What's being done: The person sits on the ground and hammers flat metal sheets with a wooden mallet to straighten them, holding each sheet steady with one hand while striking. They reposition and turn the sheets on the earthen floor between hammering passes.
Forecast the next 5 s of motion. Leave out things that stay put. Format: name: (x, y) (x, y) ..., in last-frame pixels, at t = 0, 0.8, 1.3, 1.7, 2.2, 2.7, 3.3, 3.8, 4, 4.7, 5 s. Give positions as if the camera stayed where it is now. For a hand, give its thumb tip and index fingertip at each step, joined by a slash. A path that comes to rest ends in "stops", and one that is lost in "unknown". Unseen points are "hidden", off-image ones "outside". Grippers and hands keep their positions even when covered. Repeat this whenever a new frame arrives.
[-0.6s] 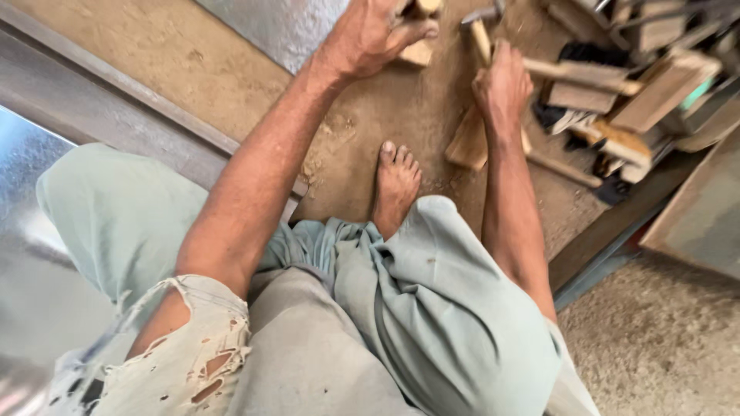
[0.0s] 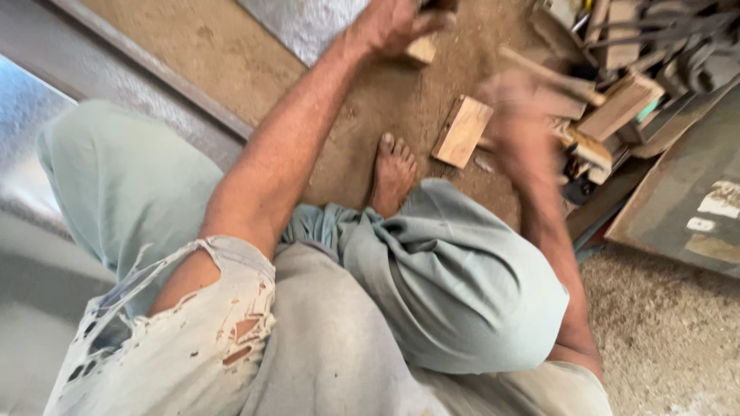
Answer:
wooden mallet: (422, 42) (413, 57) (422, 34) (334, 69) (321, 90) stops
shiny metal sheets (thin stack): (25, 220) (25, 220) (25, 220) (63, 194) outside outside outside hidden hidden outside outside
right hand: (549, 81)/(574, 59) (504, 110)/(528, 100) (461, 33)/(445, 37) (383, 137)/(375, 123) (241, 61)/(247, 50) outside (76, 42)/(80, 18) unknown

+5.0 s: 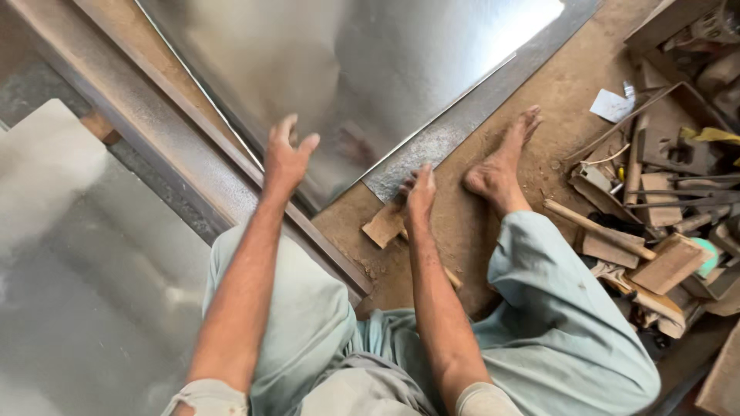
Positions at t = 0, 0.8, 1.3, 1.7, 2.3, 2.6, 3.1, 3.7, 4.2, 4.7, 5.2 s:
wooden mallet: (391, 228) (391, 228) (393, 224) (400, 70) (441, 14) (414, 28) (363, 92) stops
shiny metal sheets (thin stack): (347, 69) (379, 72) (396, 73) stops
large galvanized metal sheet: (92, 277) (92, 277) (92, 277) (92, 277) (92, 277) (92, 277) (92, 277) (84, 324) (106, 286) (72, 292) (132, 299)
right hand: (431, 153)/(417, 152) (426, 111)/(428, 107) (397, 249)/(411, 237) (412, 118)/(417, 107) (429, 51)/(445, 27) (423, 71)/(420, 70) (245, 282)/(243, 255) (188, 278)/(208, 272) (283, 232)/(297, 211) (247, 252)/(246, 219) (369, 133)/(380, 115)

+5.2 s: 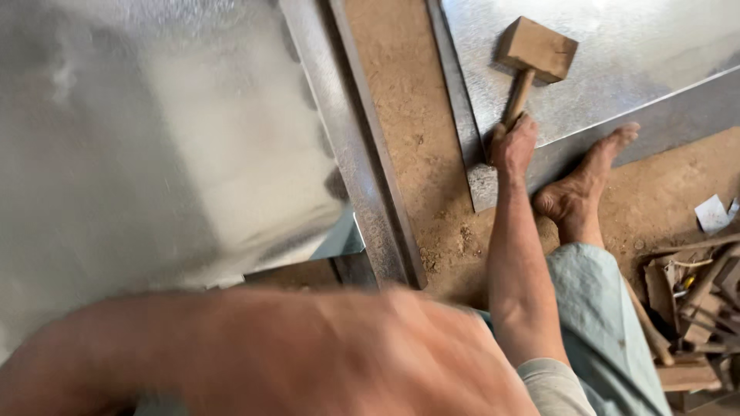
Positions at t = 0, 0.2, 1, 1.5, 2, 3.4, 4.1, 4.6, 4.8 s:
wooden mallet: (531, 66) (534, 48) (351, 24) outside outside (439, 160) (609, 99) (506, 128) (538, 176)
left hand: outside (342, 107)/(318, 53) (333, 100)/(292, 51) (329, 85)/(293, 45) (327, 88)/(288, 38) (354, 203)/(325, 141) (348, 199)/(312, 106) stops
right hand: (496, 115)/(522, 103) (523, 85)/(521, 95) (384, 82)/(364, 113) (356, 82)/(370, 93) (416, 24)/(388, 46) (423, 220)/(421, 226) (411, 117)/(396, 115) (435, 174)/(424, 190) (440, 220)/(430, 231)

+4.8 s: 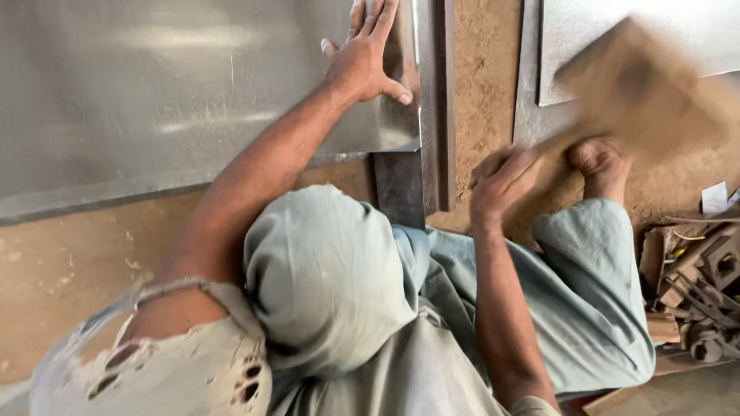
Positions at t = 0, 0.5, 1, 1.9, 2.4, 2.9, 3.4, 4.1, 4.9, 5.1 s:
wooden mallet: (624, 104) outside outside outside (643, 23) (615, 22) (648, 148) (519, 111) outside outside
left hand: (403, 104)/outside (416, 15)/outside (413, 14)/outside (411, 83)/outside (413, 130)/(397, 29) (408, 148)/(395, 49) (404, 155)/(395, 59) (404, 151)/(388, 71) outside outside
right hand: (502, 141)/(485, 154) outside outside/(498, 1) (507, 44)/(491, 75) (517, 88)/(499, 114) (547, 107)/(518, 123) (537, 149)/(508, 156) (497, 169)/(480, 187) outside outside

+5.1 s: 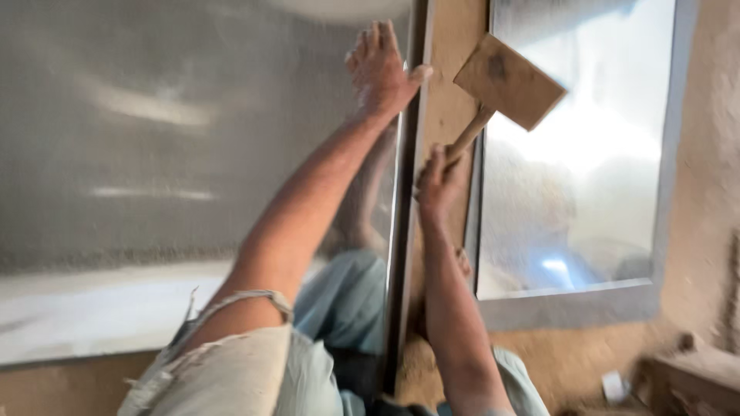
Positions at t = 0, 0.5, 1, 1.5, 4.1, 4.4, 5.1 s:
wooden mallet: (501, 92) outside outside (678, 80) (541, 129) (482, 35) (559, 51)
left hand: (426, 64)/(385, 13) (406, 34)/(394, 19) (407, 42)/(397, 24) (406, 47)/(397, 32) (394, 48)/(390, 21) (392, 44)/(388, 8) (412, 72)/outside
right hand: (439, 139)/(435, 144) (515, 47)/(516, 40) (528, 61)/(506, 66) (573, 83)/(531, 83) (498, 178)/(474, 195) (460, 98)/(446, 117) (491, 62)/(470, 89)

